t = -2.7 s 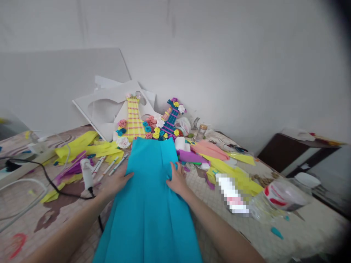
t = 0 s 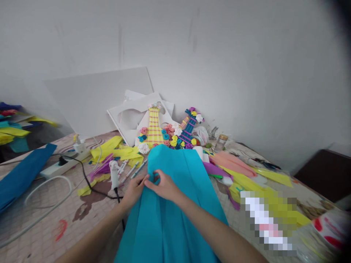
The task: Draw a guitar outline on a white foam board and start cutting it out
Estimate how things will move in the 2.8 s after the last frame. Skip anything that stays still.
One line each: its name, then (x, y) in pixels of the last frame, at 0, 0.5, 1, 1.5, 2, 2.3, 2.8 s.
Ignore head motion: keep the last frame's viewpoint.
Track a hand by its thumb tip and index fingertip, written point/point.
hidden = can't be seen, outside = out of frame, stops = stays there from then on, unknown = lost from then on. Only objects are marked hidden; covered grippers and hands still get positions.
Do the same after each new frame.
turquoise crepe paper sheet: (174, 207) (174, 212) (164, 223) (165, 228) (153, 232) (153, 231) (149, 231)
left hand: (151, 177)/(150, 185) (148, 182)/(148, 180) (147, 181)/(148, 179) (146, 181)/(148, 179) (146, 177)/(147, 177) (147, 179)/(148, 179) (146, 174)/(150, 177)
right hand: (145, 183)/(151, 175) (206, 183)/(207, 179) (191, 186)/(188, 182) (189, 194)/(193, 198) (160, 190)/(160, 188) (169, 190)/(170, 188) (159, 183)/(159, 178)

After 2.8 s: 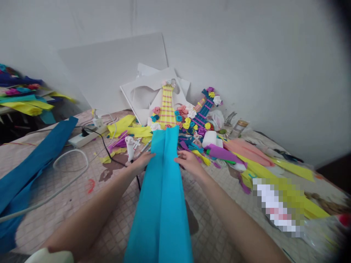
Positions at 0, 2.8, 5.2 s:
large yellow crepe paper sheet: (277, 186) hidden (336, 106)

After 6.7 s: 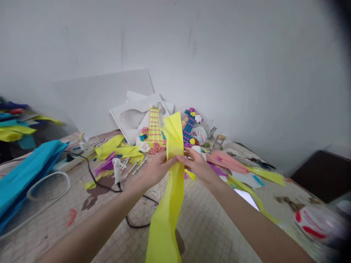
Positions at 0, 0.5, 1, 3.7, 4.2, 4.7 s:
large yellow crepe paper sheet: (171, 190) (167, 204) (165, 204) (174, 228) (175, 226) (174, 224)
left hand: (179, 157)/(180, 159) (155, 162)/(155, 164) (148, 172)/(147, 173) (135, 181)/(132, 173) (133, 182)/(131, 174) (131, 181)/(133, 170)
right hand: (178, 155)/(178, 150) (182, 162)/(179, 161) (190, 171)/(188, 168) (228, 198)/(228, 201) (249, 201)/(246, 202) unknown

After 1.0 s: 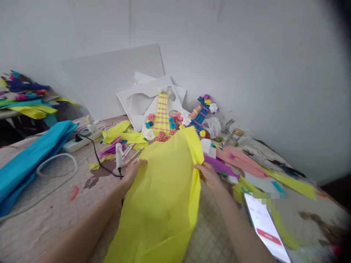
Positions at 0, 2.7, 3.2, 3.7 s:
large yellow crepe paper sheet: (162, 197) (168, 221) (170, 219) (169, 217)
left hand: (147, 162)/(146, 163) (135, 169)/(133, 160) (133, 169)/(132, 160) (131, 168)/(134, 157)
right hand: (194, 166)/(192, 163) (235, 203)/(233, 206) (262, 211)/(258, 212) unknown

